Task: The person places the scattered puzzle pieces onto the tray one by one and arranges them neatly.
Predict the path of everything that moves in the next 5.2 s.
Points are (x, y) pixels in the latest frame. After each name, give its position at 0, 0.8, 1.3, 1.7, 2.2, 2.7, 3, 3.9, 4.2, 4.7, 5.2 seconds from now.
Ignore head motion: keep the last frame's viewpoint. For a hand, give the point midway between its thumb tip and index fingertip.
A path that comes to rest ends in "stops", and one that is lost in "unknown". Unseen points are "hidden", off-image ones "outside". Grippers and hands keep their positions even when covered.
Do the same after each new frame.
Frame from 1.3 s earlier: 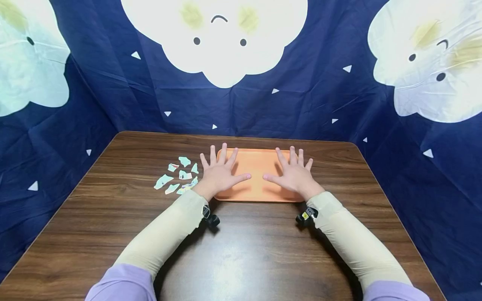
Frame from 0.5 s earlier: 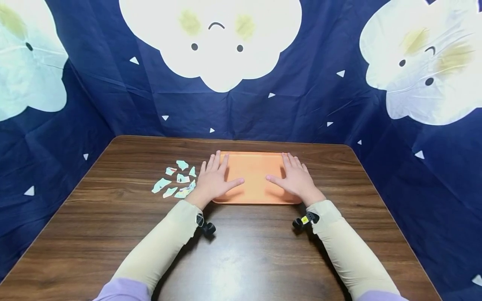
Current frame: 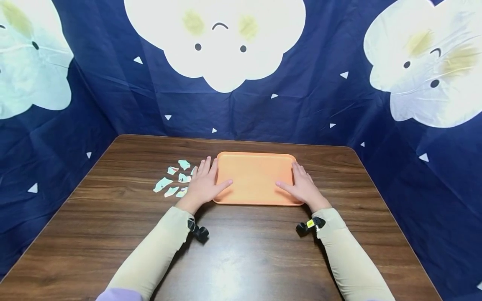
long pale patterned puzzle piece: (182, 192) (182, 192) (182, 192) (182, 192) (182, 192) (191, 190) (192, 191) (193, 192) (195, 192) (194, 193) (194, 184)
left hand: (216, 170) (189, 177) (180, 182) (177, 186) (176, 194) (181, 196) (183, 193) (184, 188) (184, 190) (184, 192) (184, 183)

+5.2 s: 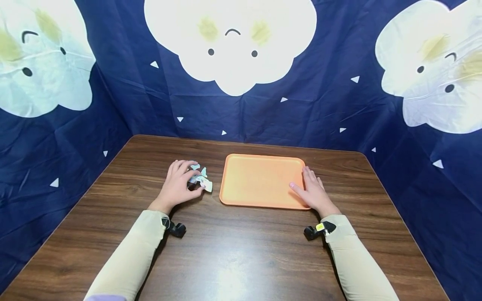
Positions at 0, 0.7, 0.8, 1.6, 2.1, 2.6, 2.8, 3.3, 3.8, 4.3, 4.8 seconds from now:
long pale patterned puzzle piece: (204, 183) (225, 173) (228, 173) (241, 169) (244, 166) stops
left hand: (194, 183) (215, 173) (218, 172) (232, 168) (235, 166) (235, 166) (235, 165) (235, 166) (225, 163) (204, 169) (181, 170)

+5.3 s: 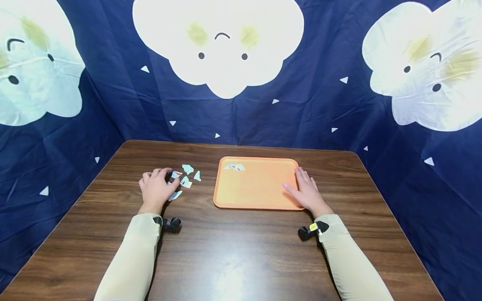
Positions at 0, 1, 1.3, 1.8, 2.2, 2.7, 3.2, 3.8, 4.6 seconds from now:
large light blue puzzle piece: hidden (167, 187) (167, 186) (168, 184) (178, 178) (199, 172) (218, 165) (236, 163) (253, 164)
left hand: (165, 175) (159, 186) (158, 187) (159, 185) (169, 178) (192, 172) (211, 165) (230, 162) (247, 165)

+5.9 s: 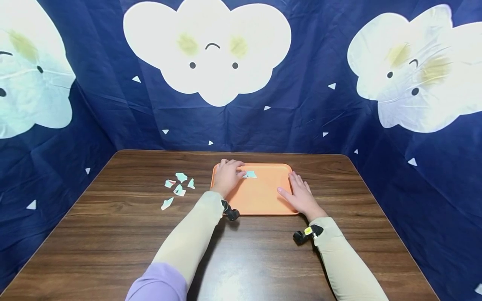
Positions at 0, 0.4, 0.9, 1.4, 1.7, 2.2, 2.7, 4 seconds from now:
small jagged light blue puzzle piece: (182, 177) (182, 177) (182, 177) (182, 177) (182, 177) (181, 177) (182, 175) (219, 166)
left hand: (239, 170) (222, 166) (198, 165) (181, 173) (177, 176) (176, 177) (175, 175) (213, 167)

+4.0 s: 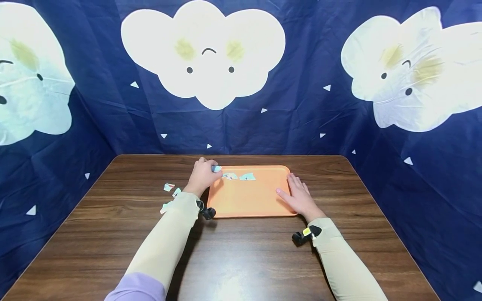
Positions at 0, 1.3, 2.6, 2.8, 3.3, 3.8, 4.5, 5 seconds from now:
small jagged light blue puzzle piece: (217, 169) (255, 171) (269, 176) (269, 176) (265, 177) stops
left hand: (212, 170) (250, 172) (263, 176) (263, 176) (257, 174) (222, 182) (180, 191) (172, 194)

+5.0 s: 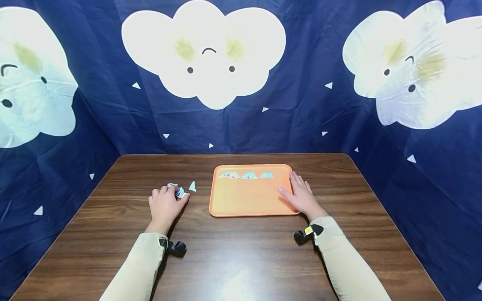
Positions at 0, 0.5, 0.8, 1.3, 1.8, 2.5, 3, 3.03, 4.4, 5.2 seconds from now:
light blue puzzle piece with dark mark: (180, 193) (181, 194) (182, 194) (182, 194) (182, 193) (187, 187) (208, 179) (209, 178) (262, 172) (281, 177)
left hand: (175, 193) (174, 194) (175, 195) (173, 195) (173, 196) (178, 188) (198, 180) (200, 179) (255, 171) (274, 177)

